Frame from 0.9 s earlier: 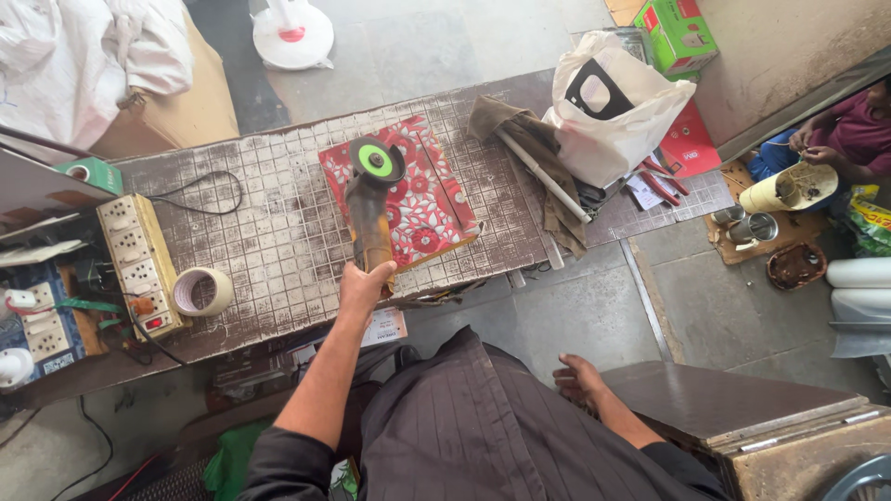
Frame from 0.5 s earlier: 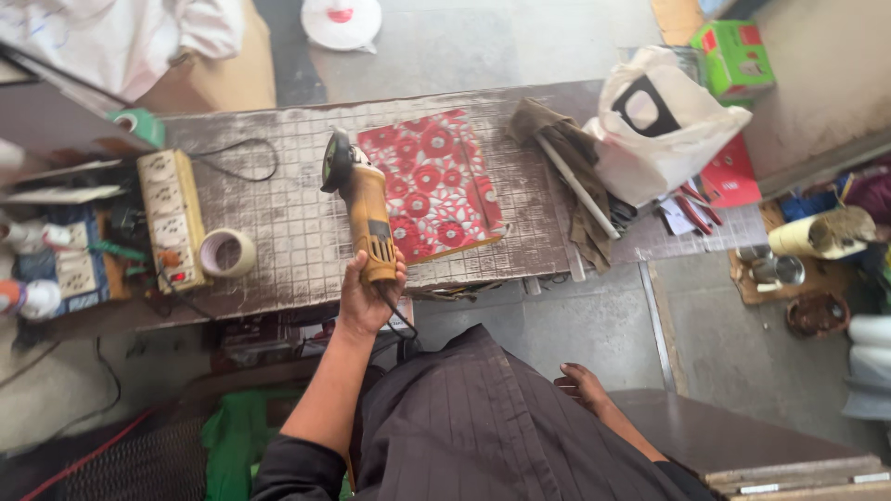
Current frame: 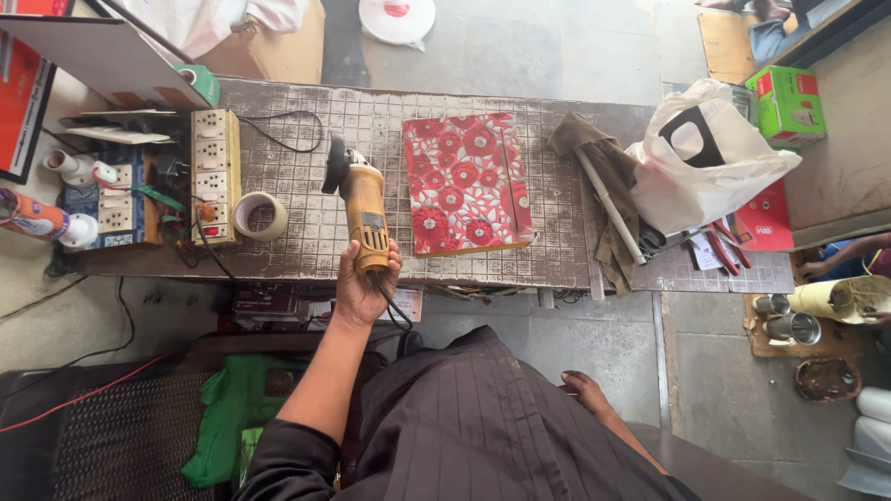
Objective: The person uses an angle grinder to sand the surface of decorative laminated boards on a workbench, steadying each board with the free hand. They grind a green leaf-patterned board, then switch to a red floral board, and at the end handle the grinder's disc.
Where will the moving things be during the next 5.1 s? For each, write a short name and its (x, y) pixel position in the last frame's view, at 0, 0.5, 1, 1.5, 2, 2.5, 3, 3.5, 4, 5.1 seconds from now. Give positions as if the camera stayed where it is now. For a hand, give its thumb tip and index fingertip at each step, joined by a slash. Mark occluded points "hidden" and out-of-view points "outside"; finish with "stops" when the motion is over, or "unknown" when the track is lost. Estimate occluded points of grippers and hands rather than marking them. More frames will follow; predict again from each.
yellow angle grinder with green disc: (363, 209) (382, 205) (405, 204) (428, 205) (436, 207) (438, 207) (437, 207) (438, 206) (439, 207) (456, 194)
left hand: (353, 240)/(389, 238) (369, 240)/(402, 242) (392, 239)/(419, 245) (419, 241)/(436, 250) (428, 245)/(445, 252) (431, 247)/(446, 256) (430, 247)/(445, 255) (431, 247)/(446, 255) (431, 247)/(445, 255) (385, 236)/(369, 237)
right hand: (558, 367)/(556, 367) (558, 379)/(557, 378) (555, 388)/(553, 385) (554, 399)/(552, 397) (551, 398)/(549, 395) (554, 395)/(552, 392) (553, 397)/(552, 394) (550, 397)/(547, 394) (548, 397)/(546, 393) (447, 212)/(443, 219)

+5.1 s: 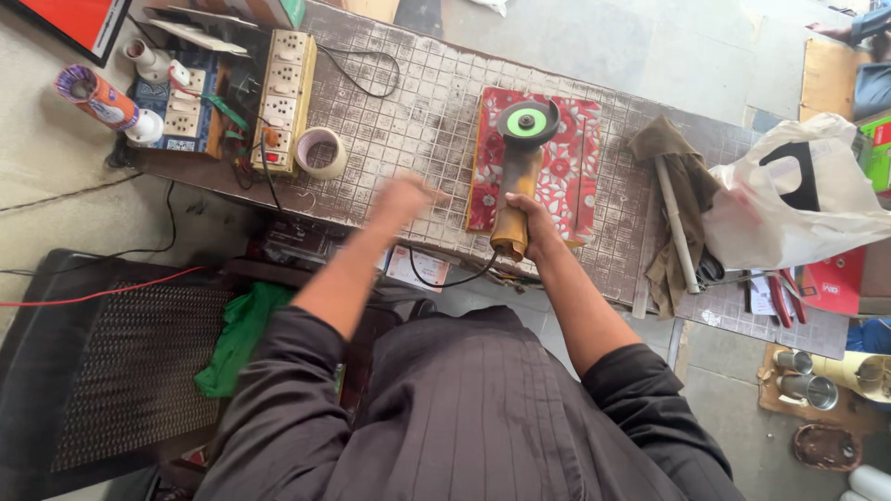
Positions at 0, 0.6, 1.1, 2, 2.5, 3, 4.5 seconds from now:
yellow angle grinder with green disc: (519, 175) (516, 184) (520, 189) (541, 191) (540, 193) (542, 198) (555, 200)
orange power plug: (270, 136) (343, 121) (407, 107) (407, 165) (412, 185) (417, 189) hidden
left hand: (437, 202)/(419, 198) (273, 122)/(254, 126) (408, 117)/(403, 111) (422, 180)/(407, 178) (427, 193)/(402, 187) (429, 185)/(422, 192) (531, 157)/(529, 161)
right hand: (506, 191)/(498, 198) (500, 202)/(490, 209) (505, 206)/(493, 212) (535, 217)/(513, 226) (531, 218)/(516, 219) (533, 223)/(516, 222) (560, 155)/(573, 144)

